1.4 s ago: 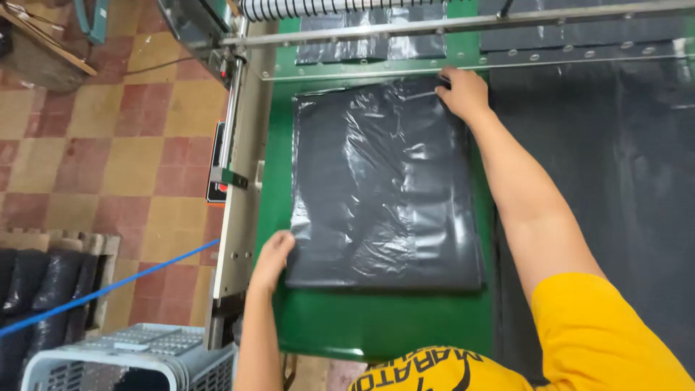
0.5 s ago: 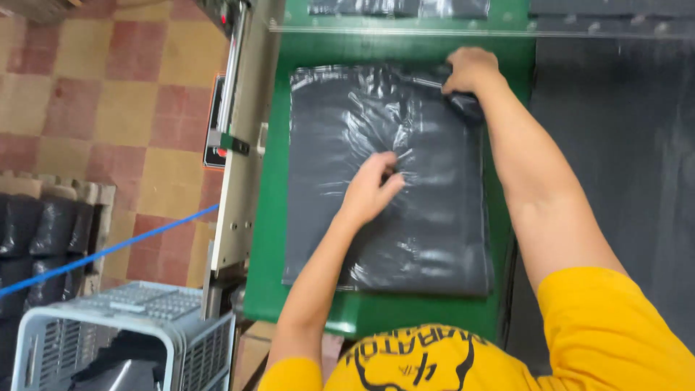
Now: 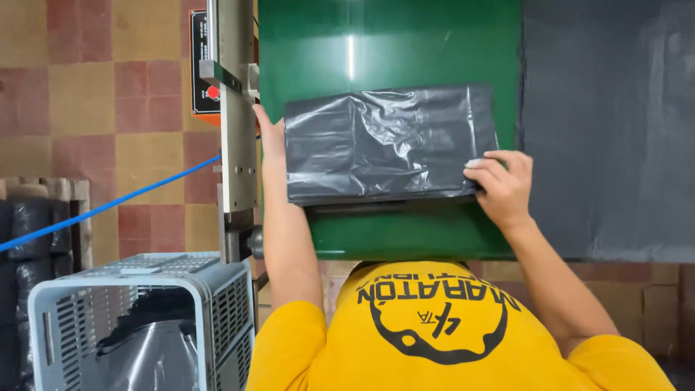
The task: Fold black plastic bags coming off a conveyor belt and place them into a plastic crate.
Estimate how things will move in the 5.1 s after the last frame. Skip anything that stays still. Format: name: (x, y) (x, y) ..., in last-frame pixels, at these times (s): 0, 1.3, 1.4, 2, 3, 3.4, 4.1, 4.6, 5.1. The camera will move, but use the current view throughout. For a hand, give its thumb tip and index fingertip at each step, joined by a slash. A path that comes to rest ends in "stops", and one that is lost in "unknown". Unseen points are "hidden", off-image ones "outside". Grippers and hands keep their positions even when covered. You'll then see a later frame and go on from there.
stack of black plastic bags: (389, 144) (421, 147) (418, 137) (382, 156) stops
stack of wide black plastic bags: (610, 125) (610, 125) (610, 125) (538, 66) (555, 98) (540, 84) (539, 96) (529, 128) (530, 134)
left hand: (242, 133)/(279, 111) (364, 135)/(351, 137) (365, 137)/(345, 129) (471, 202)/(452, 191) (510, 75)/(520, 46) (506, 22)/outside (469, 45)/(501, 50) (463, 109)/(437, 93) (521, 224)/(499, 215)
right hand: (481, 170)/(467, 174) (463, 170)/(463, 179) (504, 207)/(487, 198) (596, 196)/(602, 187) outside outside outside (640, 181)/(630, 175) (516, 218)/(519, 195)

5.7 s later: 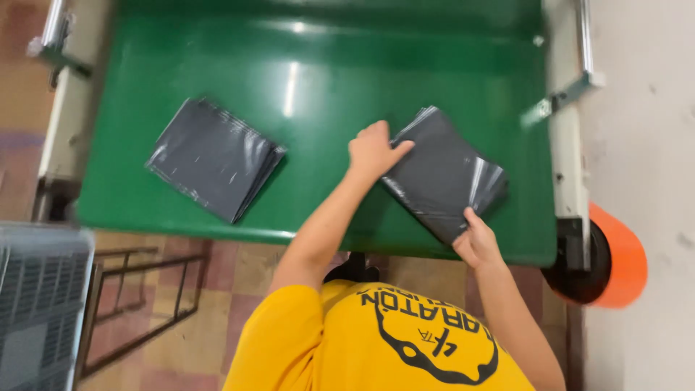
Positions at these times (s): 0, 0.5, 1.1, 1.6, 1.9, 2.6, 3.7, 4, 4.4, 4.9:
stack of black plastic bags: (215, 160) (215, 160) (271, 185) (222, 246) outside outside hidden hidden hidden hidden
stack of wide black plastic bags: (443, 174) (415, 167) (319, 168) (316, 184) (136, 284) outside hidden hidden hidden (57, 321)
left hand: (412, 145)/(384, 139) (346, 179)/(341, 171) (251, 154)/(234, 150) (207, 228)/(194, 221) outside outside (159, 117)/(134, 101) (150, 110)/(129, 95) (148, 106)/(127, 96) (229, 201)/(226, 210)
right hand: (463, 205)/(453, 203) (425, 185)/(433, 174) (315, 196)/(322, 184) (282, 206)/(276, 182) (73, 332)/(64, 311) outside (314, 203)/(317, 190) (323, 169)/(325, 158) (335, 175)/(337, 164) (358, 198)/(363, 187)

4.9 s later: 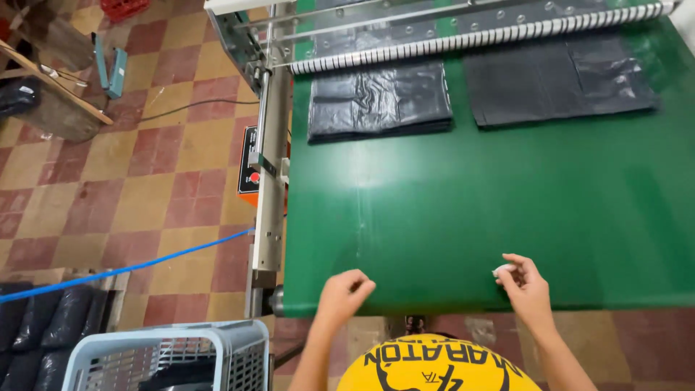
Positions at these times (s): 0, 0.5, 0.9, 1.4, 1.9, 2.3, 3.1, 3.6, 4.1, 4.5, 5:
stack of black plastic bags: (378, 76) (378, 76) (399, 222) (418, 270) (406, 190) (402, 200) (412, 238) (405, 268) (429, 265) (421, 217) (421, 217)
stack of wide black plastic bags: (554, 65) (554, 65) (554, 65) (554, 65) (554, 65) (554, 65) (554, 65) (554, 65) (554, 65) (554, 65) (580, 178)
left hand: (371, 283)/(367, 292) (361, 343)/(348, 309) (334, 360)/(335, 351) (318, 358)/(311, 353) (330, 165)/(326, 170) (336, 185)/(319, 165) (329, 202)/(329, 203) (372, 329)/(361, 319) (381, 242)/(372, 242) (457, 309)/(445, 308) (498, 299)/(489, 295)
right hand: (502, 272)/(504, 259) (439, 334)/(447, 295) (484, 352)/(477, 334) (572, 375)/(562, 359) (446, 102)/(449, 95) (437, 129)/(444, 110) (499, 279)/(489, 270) (379, 328)/(375, 288) (455, 282)/(448, 281) (608, 306)/(615, 302) (671, 296)/(663, 287)

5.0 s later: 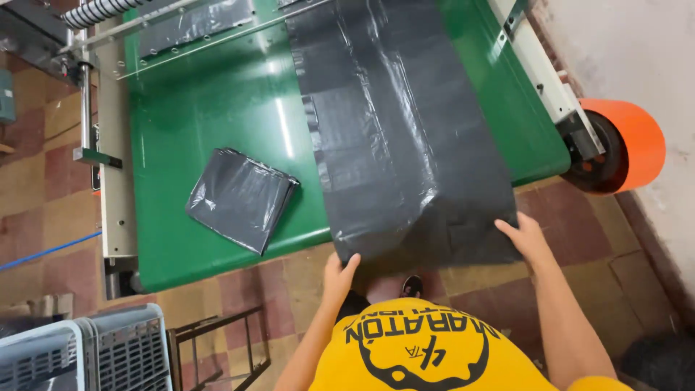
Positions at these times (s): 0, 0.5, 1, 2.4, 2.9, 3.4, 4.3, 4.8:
stack of black plastic bags: (242, 200) (242, 200) (242, 200) (242, 200) (242, 200) (242, 200) (242, 200) (256, 271)
stack of wide black plastic bags: (402, 130) (404, 161) (403, 141) (405, 174) (401, 176) (447, 179) (283, 235) (298, 249)
left hand: (356, 256)/(354, 254) (292, 239)/(315, 200) (326, 100)/(319, 84) (284, 140)/(312, 146) (367, 245)/(362, 239) (391, 137)/(388, 164) (229, 228)/(212, 233) (257, 236)/(243, 229)
right hand: (498, 221)/(497, 214) (593, 166)/(580, 153) (448, 46)/(466, 42) (478, 185)/(464, 184) (384, 242)/(373, 211) (472, 217)/(464, 213) (319, 248)/(322, 227) (311, 269)/(331, 238)

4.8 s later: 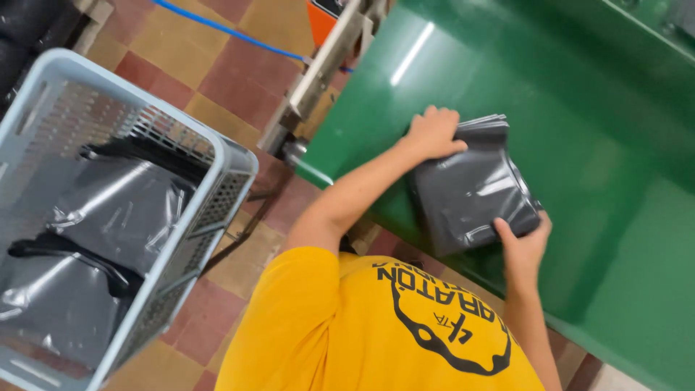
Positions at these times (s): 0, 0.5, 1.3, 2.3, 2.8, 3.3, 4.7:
stack of black plastic bags: (472, 189) (448, 211) (480, 184) (325, 146) (132, 211) (174, 150) (174, 150)
stack of wide black plastic bags: (475, 185) (446, 203) (484, 180) (316, 145) (127, 208) (175, 148) (175, 148)
left hand: (466, 146)/(452, 125) (442, 166)/(451, 141) (348, 47)/(334, 14) (255, 183)/(248, 169) (110, 245)/(79, 248) (342, 209)/(346, 184) (360, 203)/(374, 166)
right hand: (499, 221)/(536, 210) (468, 210)/(473, 203) (502, 201)/(502, 200) (341, 156)/(343, 137) (154, 192)/(144, 177) (403, 219)/(417, 203) (417, 227)/(457, 192)

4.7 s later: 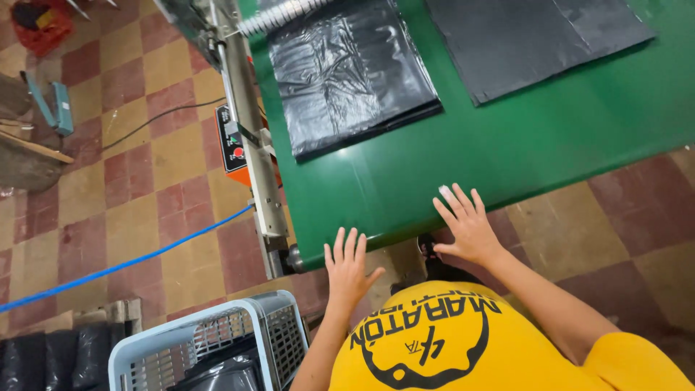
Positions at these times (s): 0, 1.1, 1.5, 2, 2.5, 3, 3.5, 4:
stack of black plastic bags: (350, 74) (384, 138) (363, 133) (370, 135) (361, 133) (383, 150) (398, 167) (408, 183)
left hand: (380, 271)/(364, 236) (318, 216)/(310, 223) (248, 106)/(260, 118) (279, 115)/(276, 120) (335, 103)/(328, 102) (262, 138)/(302, 132) (342, 210)/(324, 207) (280, 161)/(262, 162)
right hand: (434, 249)/(432, 201) (541, 183)/(537, 175) (381, 18)/(382, 6) (376, 28)/(382, 23) (365, 47)/(365, 30) (441, 139)/(429, 137) (423, 215)/(404, 182) (391, 239)/(381, 212)

